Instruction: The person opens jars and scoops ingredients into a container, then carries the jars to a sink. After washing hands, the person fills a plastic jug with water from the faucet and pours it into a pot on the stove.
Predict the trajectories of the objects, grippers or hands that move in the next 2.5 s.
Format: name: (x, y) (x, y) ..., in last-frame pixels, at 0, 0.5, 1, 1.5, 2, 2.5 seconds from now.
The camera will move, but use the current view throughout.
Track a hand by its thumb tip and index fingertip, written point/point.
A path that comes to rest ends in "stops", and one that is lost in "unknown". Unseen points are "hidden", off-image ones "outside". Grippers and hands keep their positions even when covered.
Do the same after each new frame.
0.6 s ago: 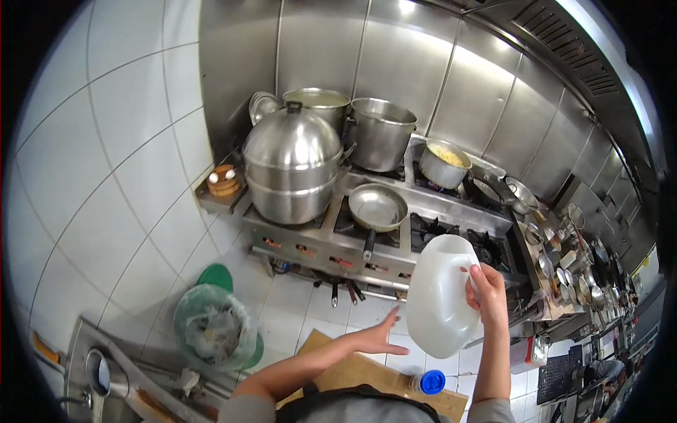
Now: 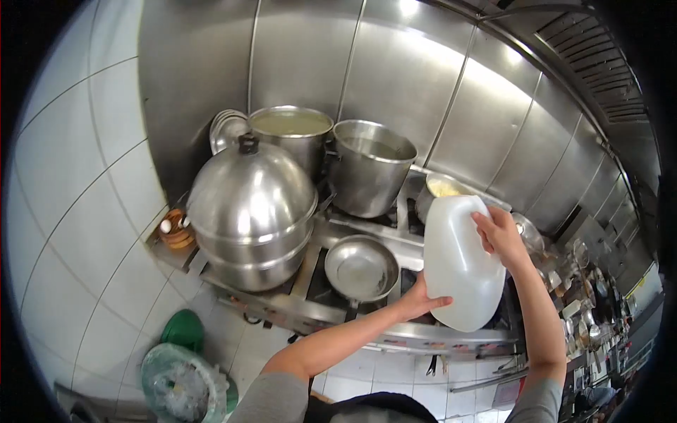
translucent white plastic jug: (463, 262) (423, 159) (421, 149) (421, 137) (419, 126) (380, 177)
left hand: (451, 301)/(441, 264) (417, 166)/(422, 174) (422, 157)/(436, 165) (436, 156)/(446, 155) (423, 145)/(431, 148) (366, 305)/(362, 290)
right hand: (474, 215)/(477, 226) (412, 125)/(418, 120) (396, 133)/(398, 130) (388, 130)/(390, 133) (397, 103)/(397, 102) (426, 128)/(414, 123)

